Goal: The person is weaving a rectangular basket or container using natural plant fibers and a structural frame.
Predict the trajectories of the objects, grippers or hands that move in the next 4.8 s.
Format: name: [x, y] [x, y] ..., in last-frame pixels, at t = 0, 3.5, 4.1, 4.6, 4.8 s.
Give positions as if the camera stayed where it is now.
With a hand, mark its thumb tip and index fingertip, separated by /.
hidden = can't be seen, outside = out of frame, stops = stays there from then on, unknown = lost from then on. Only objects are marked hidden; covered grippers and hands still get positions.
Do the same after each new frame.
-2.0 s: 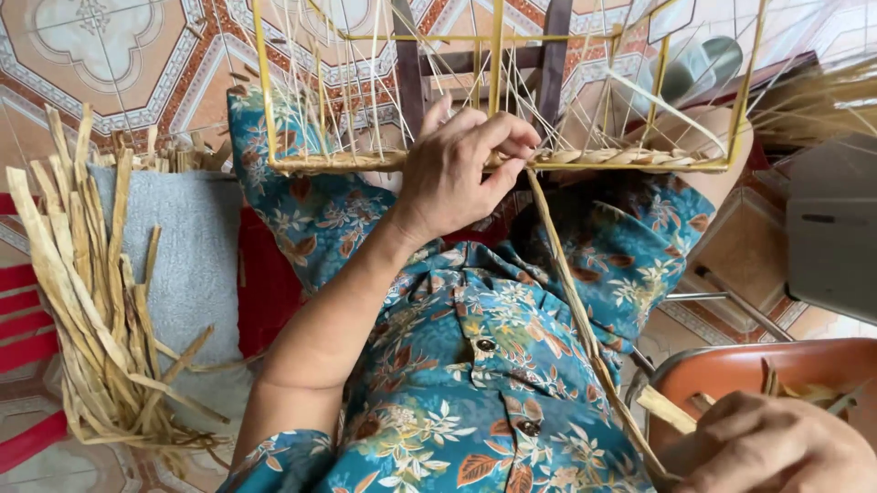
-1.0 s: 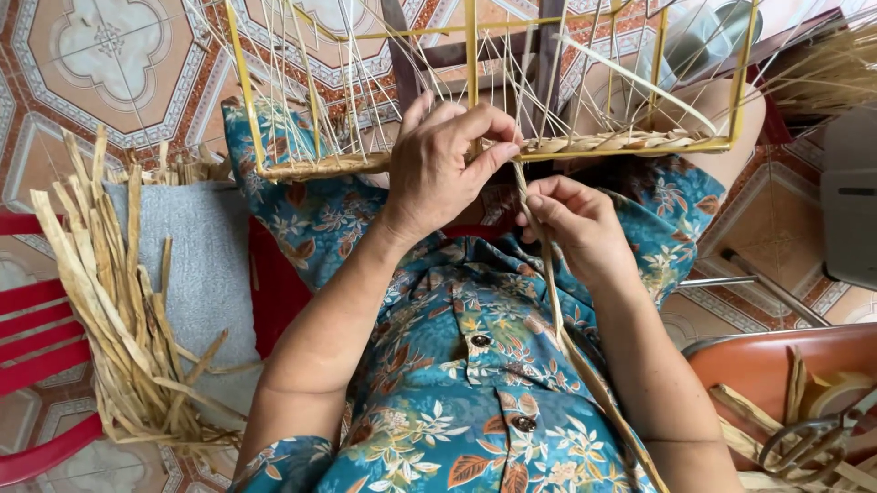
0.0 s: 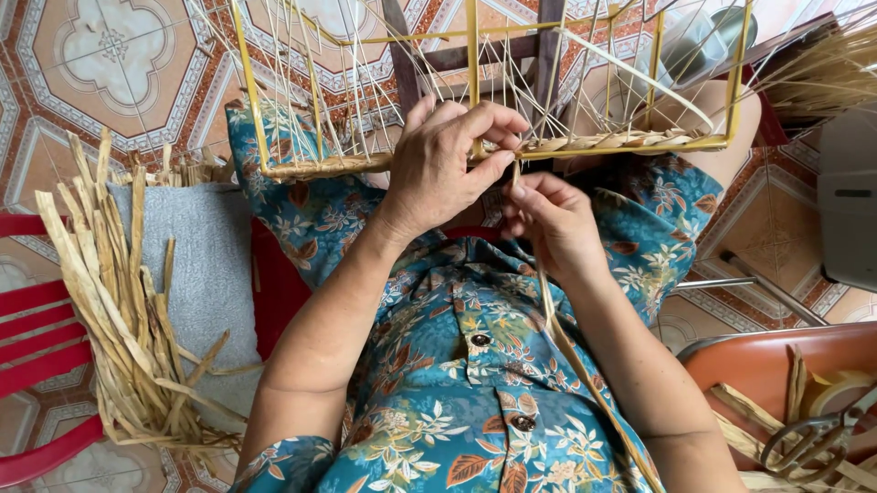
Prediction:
yellow wire basket frame with spokes: [482, 75] [463, 52] [476, 60] stops
long dried plant fiber strand: [552, 322] [548, 10] [548, 9] [512, 35] [516, 36]
left hand: [511, 154]/[513, 136] [511, 155]/[497, 139] [512, 161]/[500, 129] [520, 146]/[499, 148] [515, 147]/[492, 155]
right hand: [521, 188]/[508, 192] outside [511, 69]/[512, 74] unknown

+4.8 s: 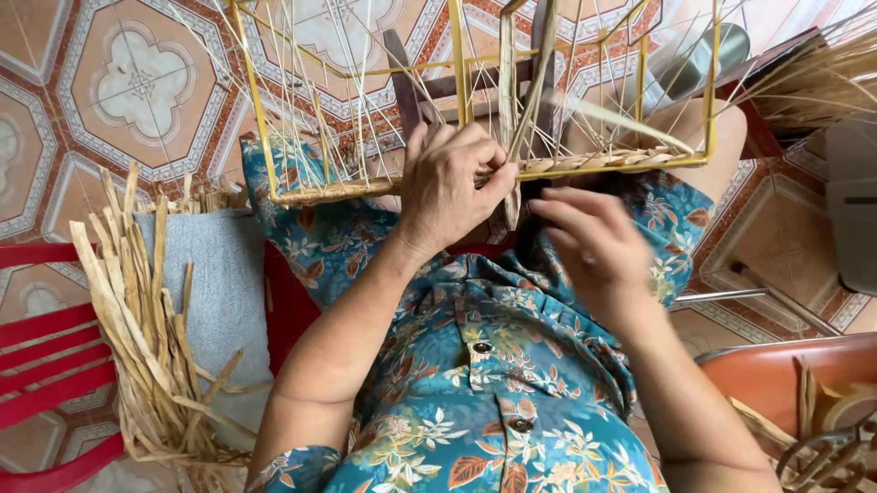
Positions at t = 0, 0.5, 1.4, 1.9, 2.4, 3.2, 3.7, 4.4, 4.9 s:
long dried plant fiber strand: [510, 68] [615, 305] [805, 293] [502, 10] [500, 14] [515, 2] [589, 56] [572, 60] [562, 65]
left hand: [514, 169]/[493, 177] [504, 168]/[483, 167] [501, 164]/[496, 167] [521, 167]/[503, 172] [513, 166]/[504, 176] [504, 163]/[492, 172] [511, 198]/[505, 183] [519, 202]/[507, 180] [518, 204]/[504, 183]
right hand: [558, 237]/[543, 208] [654, 325]/[652, 323] [756, 255]/[716, 249] outside [673, 174]/[690, 140] [536, 115]/[507, 105] [567, 36]/[571, 37] [570, 80]/[560, 86] [552, 105]/[545, 111]

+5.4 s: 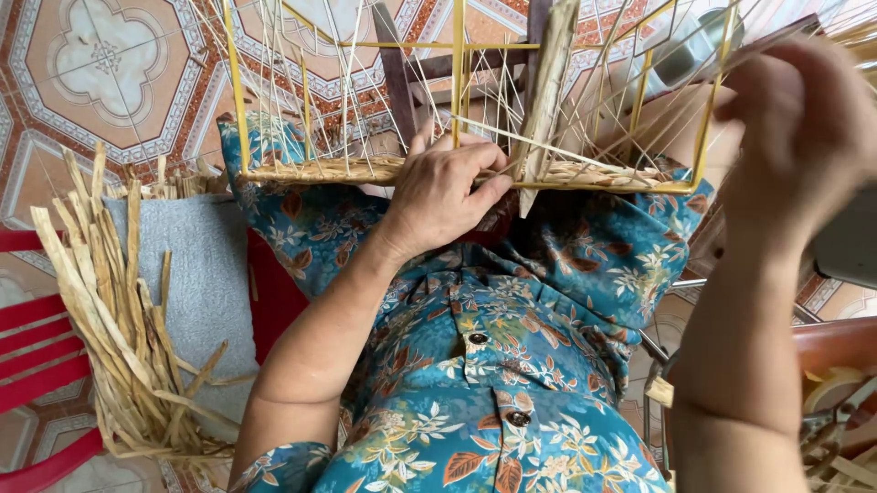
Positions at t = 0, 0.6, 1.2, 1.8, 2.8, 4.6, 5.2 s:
long dried plant fiber strand: [551, 75] [530, 258] [596, 335] [616, 366] [492, 106] [639, 62] [602, 65]
left hand: [511, 186]/[499, 175] [510, 163]/[490, 170] [508, 157]/[487, 164] [518, 186]/[512, 179] [528, 168]/[494, 174] [534, 200]/[515, 128] [529, 196]/[519, 176]
right hand: [694, 111]/[677, 107] [578, 312]/[573, 315] [553, 296]/[547, 271] [555, 326]/[543, 290] [705, 208]/[610, 210] outside outside/[608, 27]

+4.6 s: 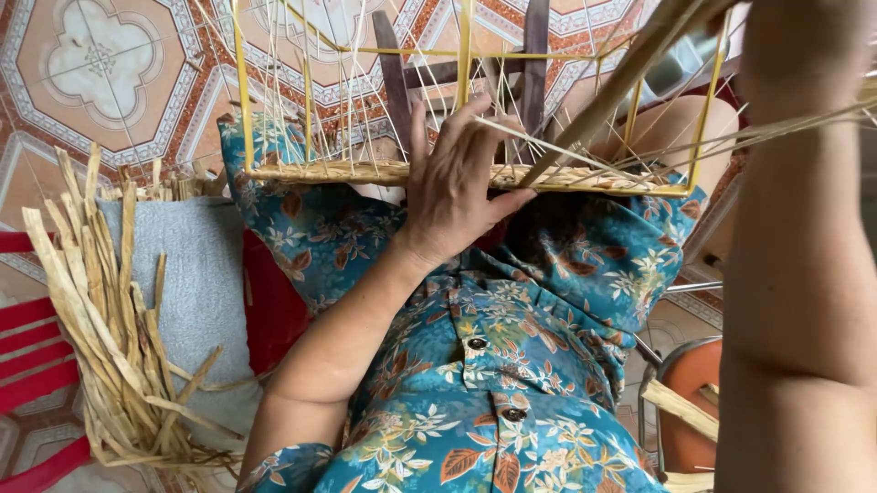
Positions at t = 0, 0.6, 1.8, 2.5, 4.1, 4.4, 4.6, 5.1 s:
long dried plant fiber strand: [637, 62] [602, 64] [545, 130] [614, 320] hidden [652, 49] [625, 63] [602, 71]
left hand: [533, 197]/[516, 124] [529, 193]/[520, 173] [528, 173]/[511, 171] [525, 173]/[505, 168] [533, 189]/[538, 169] [541, 197]/[543, 174] [549, 191]/[536, 174] [544, 190]/[535, 163]
right hand: outside outside/[607, 28] [527, 224]/[526, 198] [571, 267]/[565, 248] unknown

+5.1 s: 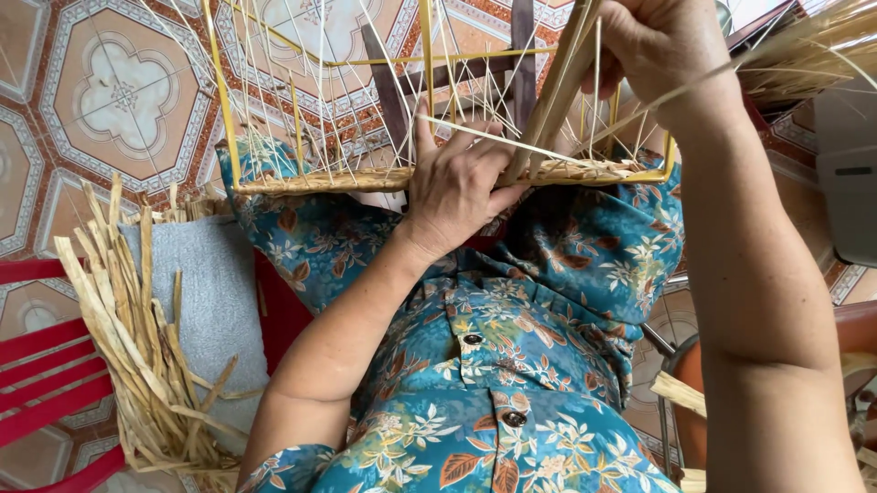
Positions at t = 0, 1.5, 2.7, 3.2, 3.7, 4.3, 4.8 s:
long dried plant fiber strand: [565, 68] [532, 118] [564, 291] [605, 172] [552, 214] [565, 33] [578, 48]
left hand: [526, 191]/[513, 165] [510, 167]/[512, 127] [525, 173]/[527, 167] [529, 179]/[516, 165] [515, 164]/[504, 163] [520, 161]/[507, 166] [526, 199]/[515, 182]
right hand: [591, 0]/[573, 37] [661, 217]/[640, 210] [570, 291]/[558, 288] [711, 192]/[641, 189] [603, 244]/[587, 276] [628, 85]/[612, 43] unknown

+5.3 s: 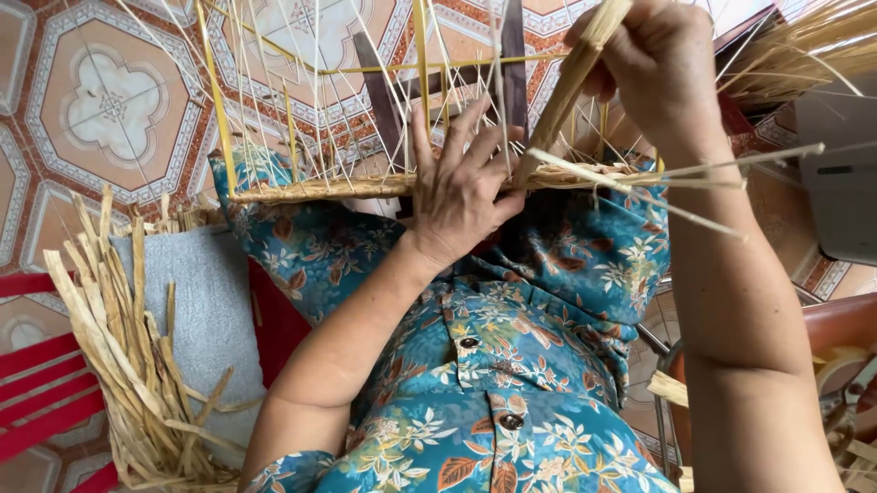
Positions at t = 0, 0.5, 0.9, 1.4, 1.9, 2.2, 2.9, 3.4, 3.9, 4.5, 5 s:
long dried plant fiber strand: [582, 62] [537, 118] [533, 136] [637, 346] [630, 287] [591, 237] [475, 102] [519, 67] [530, 51] [616, 31] [631, 34]
left hand: [526, 197]/[517, 178] [518, 193]/[511, 170] [523, 180]/[512, 175] [523, 180]/[507, 174] [519, 179]/[500, 168] [525, 211]/[527, 181] [531, 162]/[517, 155] [499, 172]/[482, 148] [527, 175]/[514, 148] [527, 173]/[519, 170] [523, 139]/[518, 119]
right hand: [593, 13]/[577, 40] [538, 116]/[528, 122] [584, 204]/[568, 209] [717, 440]/[686, 442] [591, 269]/[577, 255] [567, 274]/[563, 265] [530, 165]/[515, 108] [566, 89]/[551, 67] [533, 100]/[528, 100] outside outside

